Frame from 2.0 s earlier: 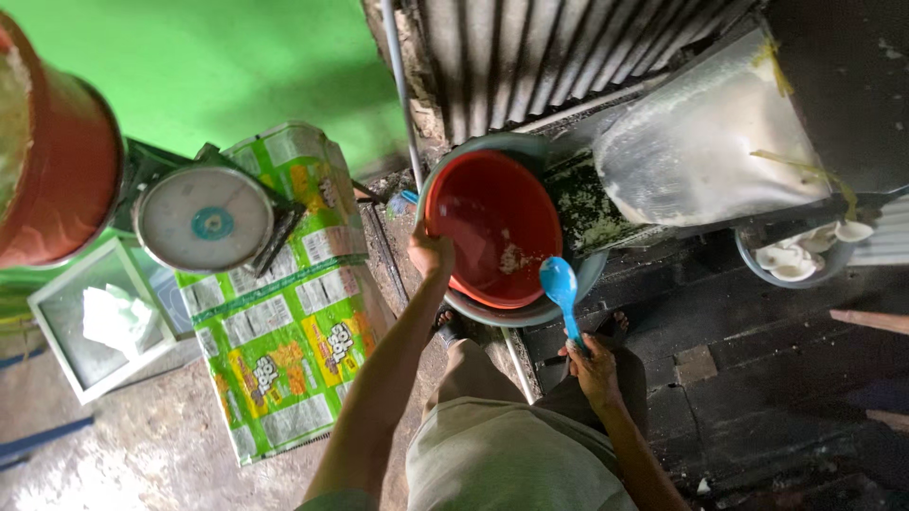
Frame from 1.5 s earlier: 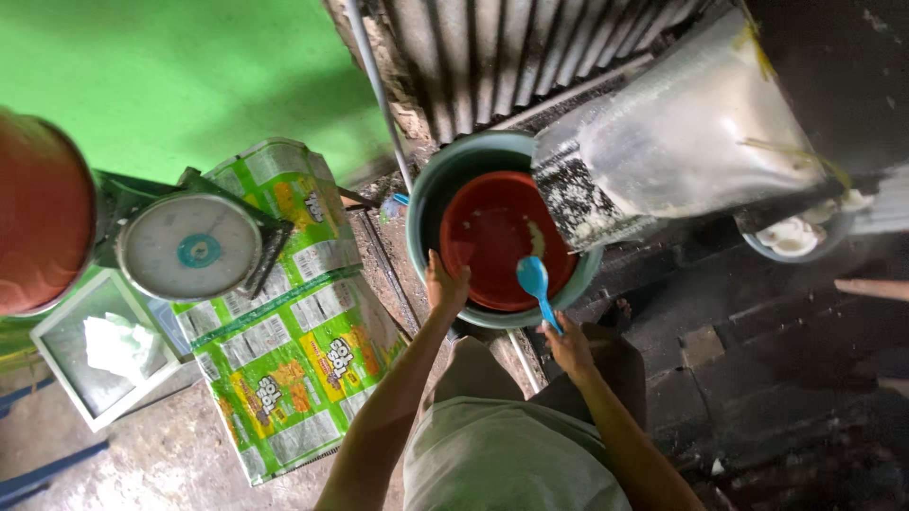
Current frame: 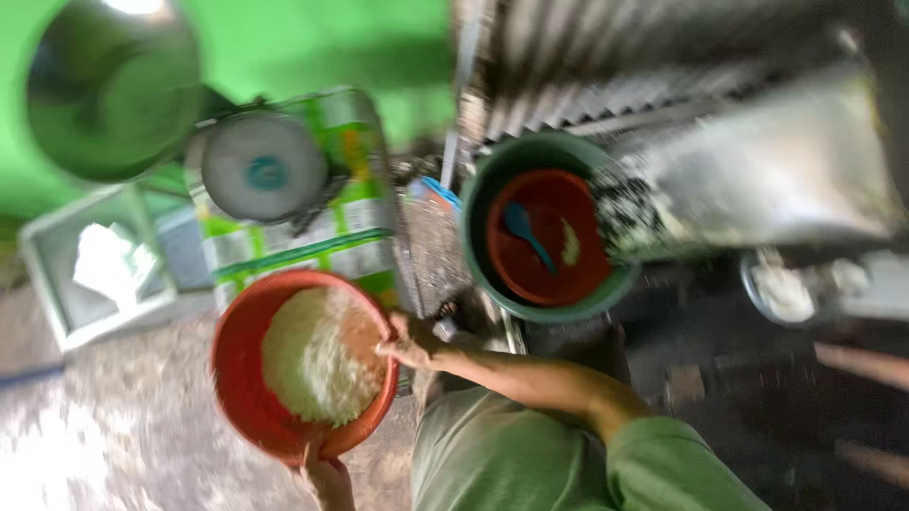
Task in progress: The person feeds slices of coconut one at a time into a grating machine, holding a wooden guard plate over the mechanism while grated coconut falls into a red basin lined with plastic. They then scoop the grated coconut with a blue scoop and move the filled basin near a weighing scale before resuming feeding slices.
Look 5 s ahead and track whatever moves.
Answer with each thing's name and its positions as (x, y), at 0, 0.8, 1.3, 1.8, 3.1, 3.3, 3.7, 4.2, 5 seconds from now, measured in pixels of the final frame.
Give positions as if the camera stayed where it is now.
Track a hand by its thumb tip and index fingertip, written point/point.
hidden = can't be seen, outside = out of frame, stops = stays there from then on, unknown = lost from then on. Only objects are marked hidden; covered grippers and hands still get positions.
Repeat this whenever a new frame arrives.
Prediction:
red basin of grated coconut: (305, 366) hidden hidden (512, 333) stops
white coconut slice: hidden hidden hidden outside (877, 119) (866, 122) (861, 123) stops
left hand: (315, 439)/(282, 435) (644, 293)/(599, 250) (763, 219)/(702, 181) (763, 209)/(711, 166) (774, 162)/(726, 138) (779, 164)/(727, 142) (780, 165)/(727, 144) (780, 167)/(725, 145) (787, 166)/(731, 146)
right hand: (369, 351)/(365, 327) (729, 369)/(722, 342) outside outside (901, 115)/(897, 84) (891, 124)/(885, 90) (885, 124)/(876, 94) (888, 122)/(874, 91) (885, 127)/(872, 99)

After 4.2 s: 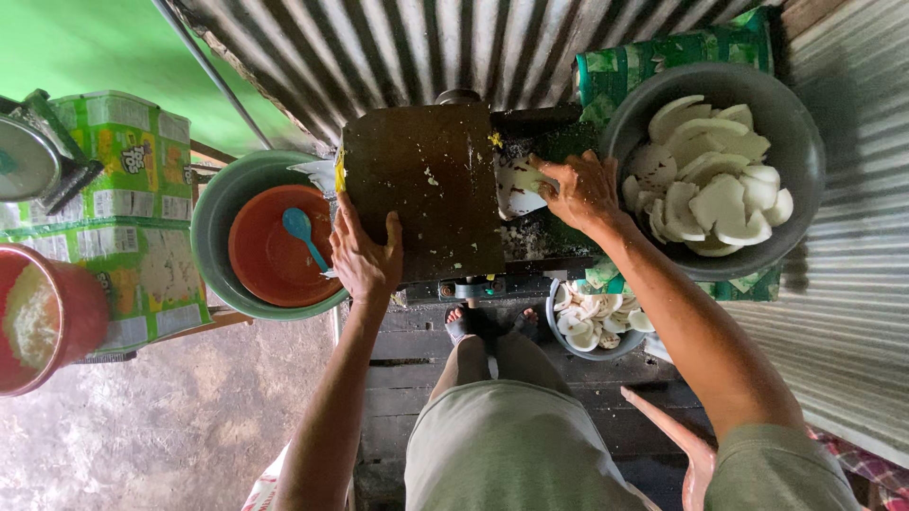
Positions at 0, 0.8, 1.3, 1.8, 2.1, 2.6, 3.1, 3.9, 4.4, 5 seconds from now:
right hand: (540, 190)/(531, 161) (540, 193)/(532, 167) (532, 192)/(525, 169) (528, 194)/(529, 179) (524, 196)/(523, 177) (528, 198)/(525, 173) (543, 203)/(534, 176) (533, 208)/(531, 183) (525, 205)/(526, 189) (517, 205)/(513, 192)

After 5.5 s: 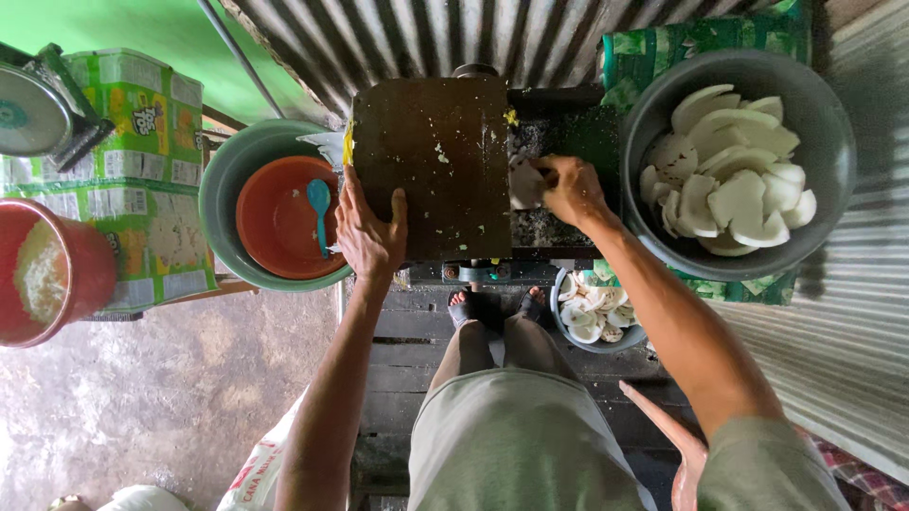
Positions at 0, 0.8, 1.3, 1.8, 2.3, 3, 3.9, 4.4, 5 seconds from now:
right hand: (541, 186)/(537, 161) (532, 185)/(537, 179) (523, 194)/(527, 179) (546, 179)/(531, 164) (541, 183)/(537, 165) (550, 194)/(540, 184) (554, 193)/(534, 181) (543, 183)/(527, 173) (529, 187)/(529, 177)

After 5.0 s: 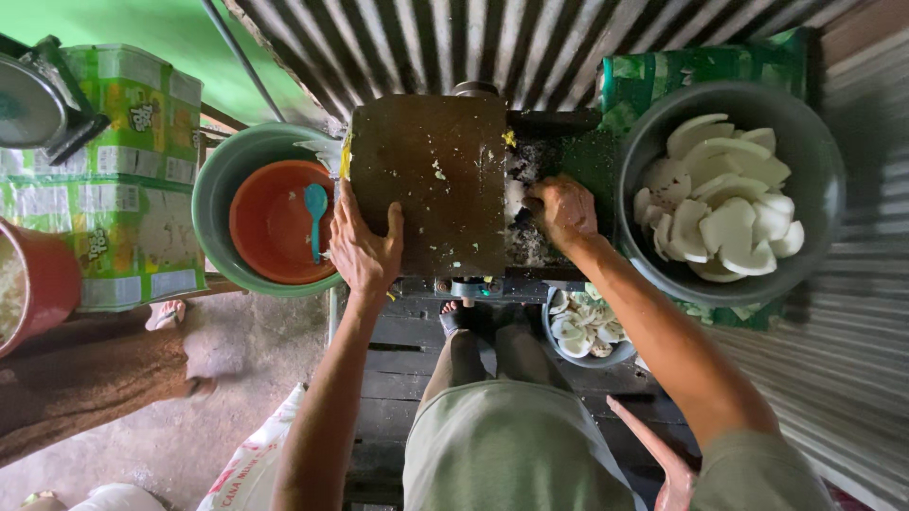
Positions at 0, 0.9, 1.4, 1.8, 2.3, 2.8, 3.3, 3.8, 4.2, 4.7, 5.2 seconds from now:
white coconut slice: (516, 197) (508, 197) (568, 180) hidden hidden hidden hidden hidden hidden hidden hidden
brown-speckled coconut slice: (666, 182) (666, 182) (666, 182) (654, 180) (659, 164) (536, 204) (527, 203) stops
left hand: (397, 206)/(337, 176) (391, 207)/(330, 178) (384, 210)/(324, 180) (376, 209)/(320, 182) (378, 205)/(324, 181) (395, 204)/(339, 182) stops
right hand: (526, 204)/(527, 195) (524, 198)/(516, 198) (574, 185)/(573, 175) (657, 198)/(673, 170) (684, 172)/(694, 149) (551, 216)/(542, 178) (540, 214)/(536, 184) (545, 215)/(536, 196) (544, 214)/(542, 204) (528, 204)/(530, 184) (537, 204)/(539, 193)

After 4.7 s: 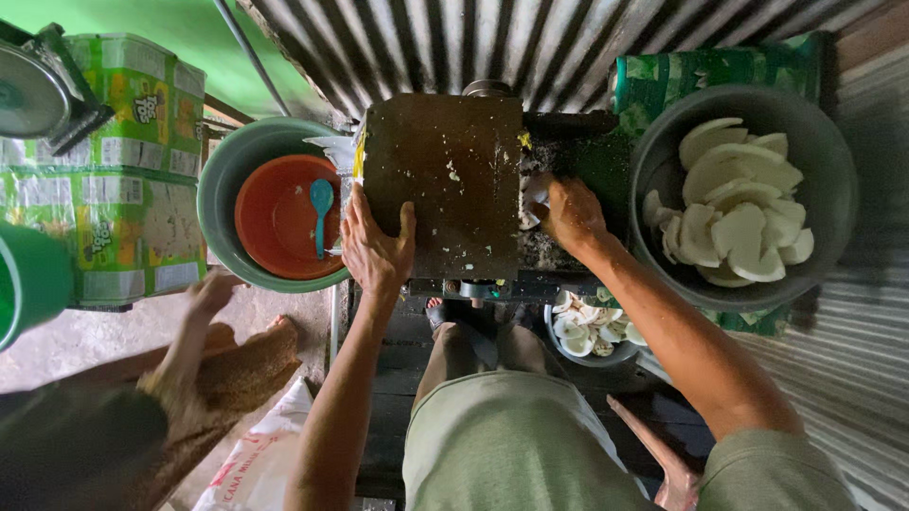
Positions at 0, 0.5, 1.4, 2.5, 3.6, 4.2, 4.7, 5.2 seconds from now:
right hand: (538, 204)/(540, 185) (547, 205)/(549, 194) (542, 199)/(540, 189) (538, 204)/(538, 198) (540, 209)/(525, 199) (527, 189)/(527, 180) (537, 190)/(532, 180) (547, 219)/(544, 198)

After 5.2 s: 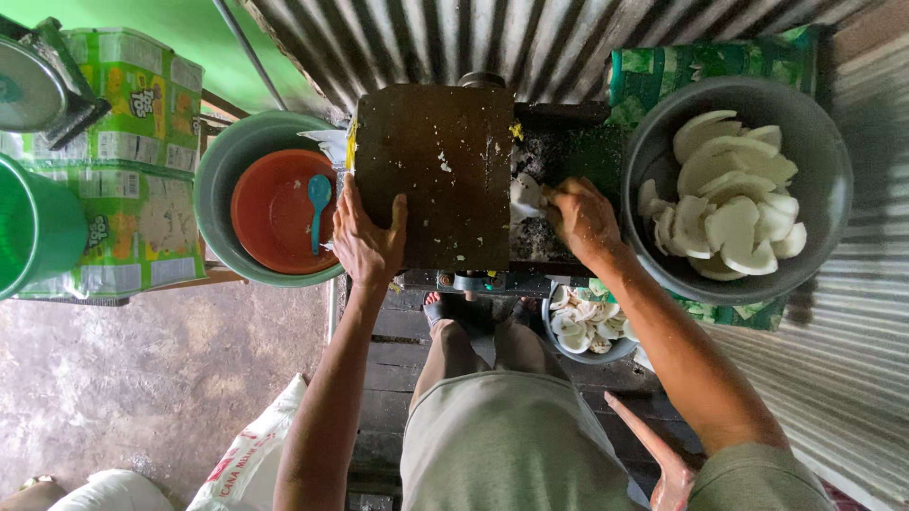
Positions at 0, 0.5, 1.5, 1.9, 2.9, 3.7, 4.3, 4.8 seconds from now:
brown-speckled coconut slice: (527, 196) (524, 195) (522, 192) (522, 193) (519, 197) (596, 191) hidden hidden
small speckled coconut slice: hidden hidden hidden hidden hidden hidden (693, 209) (550, 221)
left hand: (402, 197)/(342, 172) (400, 198)/(342, 172) (400, 197)/(340, 172) (400, 196)/(341, 172) (400, 196)/(339, 172) (388, 202)/(329, 176) (381, 199)/(328, 174) (394, 195)/(340, 171)
right hand: (546, 214)/(543, 193) (551, 197)/(535, 191) (533, 182)/(526, 175) (531, 191)/(533, 184) (535, 198)/(524, 191) (598, 194)/(599, 190) (698, 219)/(697, 191) (567, 236)/(558, 194)

